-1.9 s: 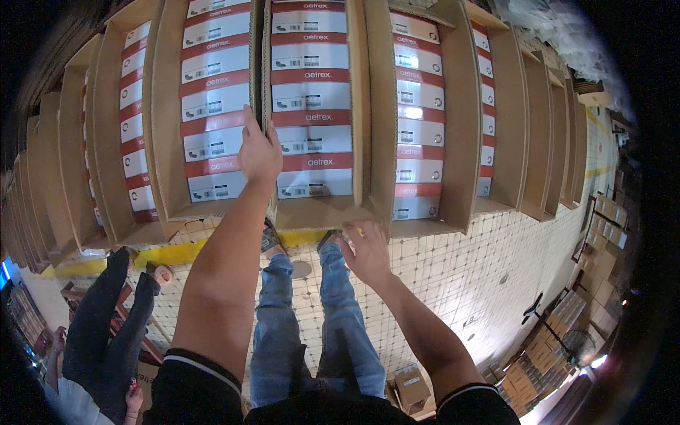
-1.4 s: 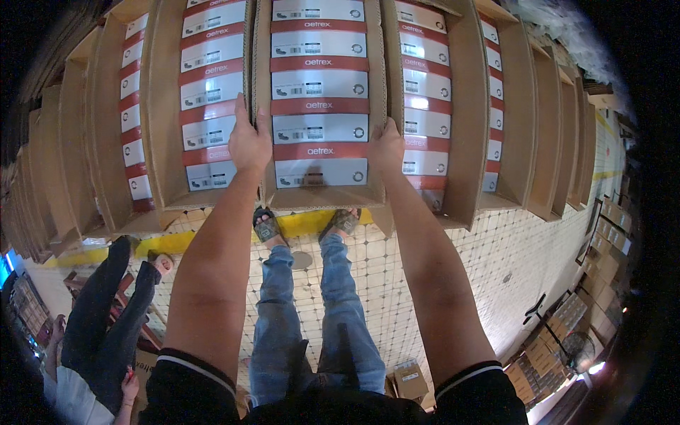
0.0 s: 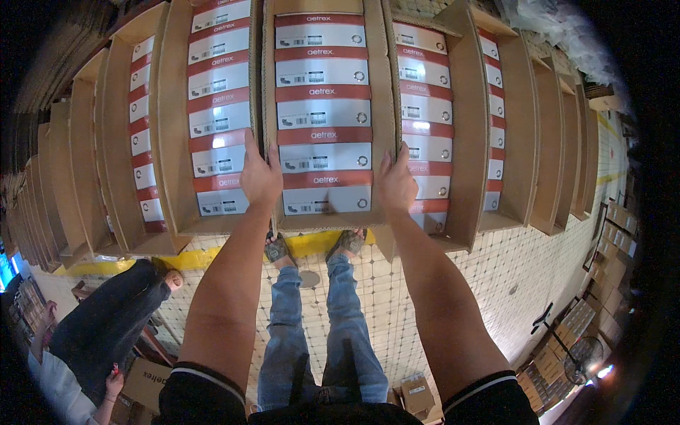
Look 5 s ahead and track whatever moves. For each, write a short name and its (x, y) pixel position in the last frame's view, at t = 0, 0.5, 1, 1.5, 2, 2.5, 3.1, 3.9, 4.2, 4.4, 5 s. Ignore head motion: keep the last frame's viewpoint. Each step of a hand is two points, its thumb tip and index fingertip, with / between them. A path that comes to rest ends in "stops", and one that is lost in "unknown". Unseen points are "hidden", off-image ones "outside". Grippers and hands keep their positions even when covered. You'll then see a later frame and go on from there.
open cardboard carton of shoeboxes: (323, 115) (323, 110) (322, 98) (322, 95) (319, 81) (319, 79) (321, 68) (321, 79) (326, 100) stops
open cardboard carton of shoeboxes: (427, 127) (427, 127) (427, 127) (427, 127) (427, 127) (427, 127) (427, 127) (427, 127) (427, 127) (427, 127) (412, 128)
left hand: (272, 146)/(246, 129) (273, 89)/(245, 66) (272, 87)/(242, 63) (271, 90)/(243, 65) (272, 94)/(244, 69) (276, 100)/(249, 77) (275, 104)/(247, 81) (271, 88)/(244, 64) (297, 147)/(289, 133) (367, 282)/(365, 266) (377, 250)/(367, 248)
right hand: (385, 158)/(404, 145) (382, 160)/(406, 143) (380, 164)/(405, 148) (382, 168)/(407, 153) (342, 90)/(354, 86) outside outside (336, 304)/(345, 308) (397, 311)/(398, 312) (427, 301)/(436, 286) (435, 253)/(440, 242)

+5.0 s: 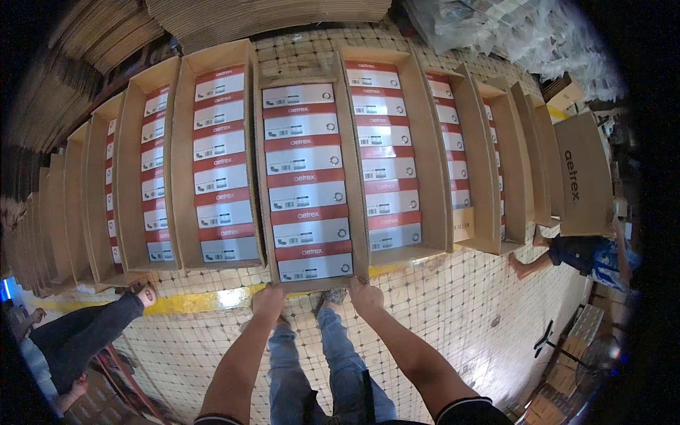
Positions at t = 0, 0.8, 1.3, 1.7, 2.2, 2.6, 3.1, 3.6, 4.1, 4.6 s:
open cardboard carton of shoeboxes: (306, 178) (310, 136) (312, 137) (309, 146) (305, 152) (306, 154) (305, 152) (303, 150) (305, 156) (307, 156)
left hand: (287, 293)/(279, 292) (244, 86)/(210, 100) (245, 87)/(215, 100) (265, 188)/(241, 188) (259, 211)/(244, 206) (266, 207)/(249, 204) (268, 207)/(248, 204) (267, 215)/(247, 206) (267, 218)/(247, 209) (268, 226)/(246, 215)
right hand: (350, 294)/(356, 283) (376, 79)/(378, 81) (376, 81)/(379, 85) (369, 180)/(376, 176) (354, 220)/(369, 203) (357, 206)/(371, 190) (356, 211)/(369, 196) (356, 216)/(370, 198) (358, 218)/(372, 200) (358, 224)/(372, 205)

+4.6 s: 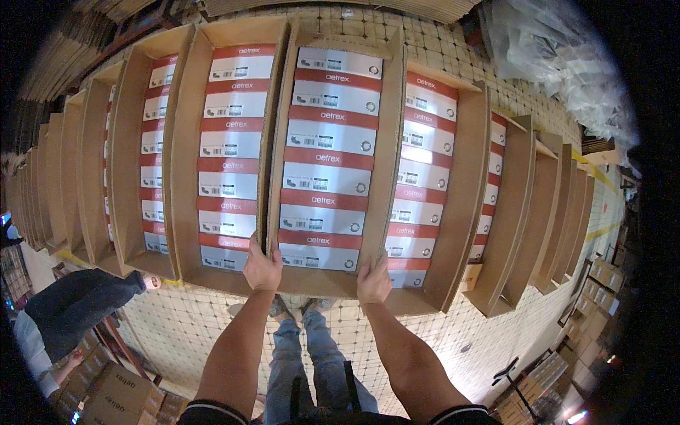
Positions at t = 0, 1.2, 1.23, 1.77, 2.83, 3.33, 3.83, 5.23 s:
open cardboard carton of shoeboxes: (329, 159) (326, 175) (325, 171) (318, 164) stops
open cardboard carton of shoeboxes: (426, 178) (426, 178) (426, 178) (426, 178) (426, 178) (426, 178) (426, 178) (427, 142)
left hand: (274, 249)/(251, 233) (277, 236)/(260, 226) (277, 235)/(260, 225) (277, 359)/(271, 353) (273, 382)/(271, 378) (284, 390)/(281, 385) (354, 350)/(353, 335) (543, 123)/(463, 91)
right hand: (366, 264)/(386, 249) (370, 258)/(390, 243) (370, 261)/(390, 246) (327, 367)/(340, 358) (325, 398)/(329, 393) (364, 393)/(369, 389) (419, 326)/(430, 314) (574, 151)/(566, 152)

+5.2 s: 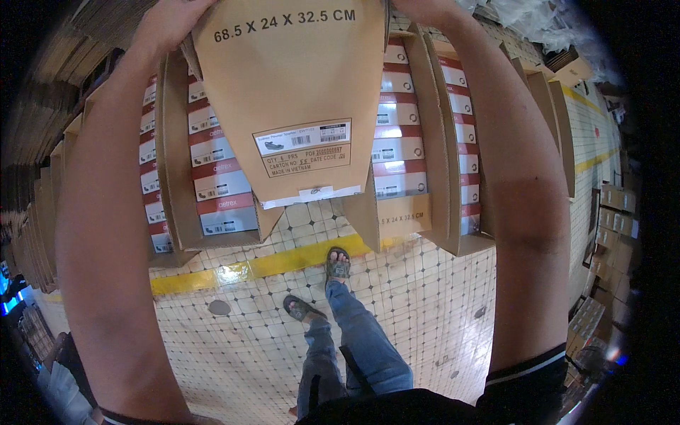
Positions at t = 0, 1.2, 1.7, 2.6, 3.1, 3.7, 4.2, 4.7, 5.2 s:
open cardboard carton of shoeboxes: (297, 85) (304, 127) (303, 135) (301, 118) (299, 112) (298, 103) (298, 99) (296, 93) (294, 87)
left hand: outside/(192, 27) (297, 317)/(291, 315) (268, 227)/(262, 226) (261, 165)/(244, 162) (260, 168)/(244, 164) (261, 171)/(243, 165) stops
right hand: outside (364, 291)/(371, 287) (361, 166)/(379, 156) (358, 162)/(376, 154) (358, 163)/(377, 154) (358, 163)/(377, 156) (359, 167)/(376, 159) stops

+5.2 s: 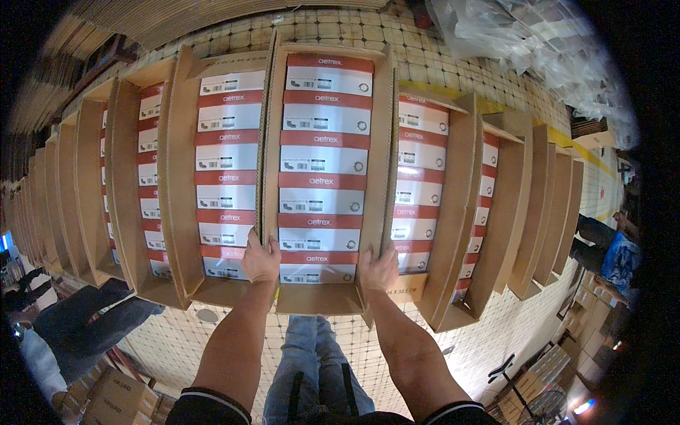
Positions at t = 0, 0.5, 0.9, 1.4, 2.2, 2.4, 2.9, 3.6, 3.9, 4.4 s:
open cardboard carton of shoeboxes: (324, 170) (319, 170) (313, 169) (294, 179) stops
open cardboard carton of shoeboxes: (422, 189) (422, 189) (422, 189) (422, 189) (397, 195) (400, 195) (398, 200) (420, 189) (408, 139) (411, 133)
left hand: (272, 239)/(253, 228) (269, 240)/(250, 228) (264, 239)/(245, 225) (331, 292)/(320, 284) (370, 317)/(362, 296) (370, 318)/(362, 296) (359, 315)/(354, 309) (449, 209)/(423, 196) (497, 12)/(449, 12) outside
right hand: (370, 249)/(390, 240) (366, 253)/(388, 242) (359, 250)/(380, 237) (415, 299)/(425, 284) (390, 286)/(400, 268) (397, 301)/(407, 287) (420, 314)/(427, 302) (542, 220)/(540, 209) (584, 101)/(569, 101) (583, 94)/(569, 93)

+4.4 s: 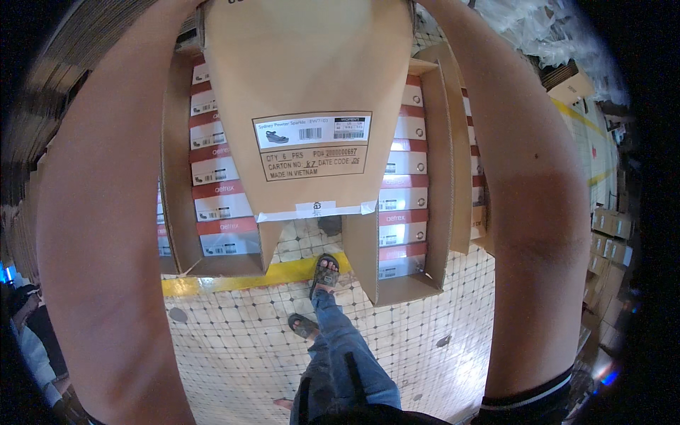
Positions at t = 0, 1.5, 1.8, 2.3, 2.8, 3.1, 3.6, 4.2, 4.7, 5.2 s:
open cardboard carton of shoeboxes: (310, 93) (310, 154) (310, 159) (310, 156) (311, 152) (310, 151) (308, 144) (307, 138) stops
left hand: outside (266, 191)/(247, 186) (272, 173)/(252, 175) (269, 179)/(251, 178) (270, 182)/(250, 180) (271, 183)/(251, 183) (269, 185)/(250, 182) stops
right hand: outside (360, 191)/(380, 191) (361, 195)/(381, 192) (361, 200)/(382, 193) (361, 203)/(382, 194) stops

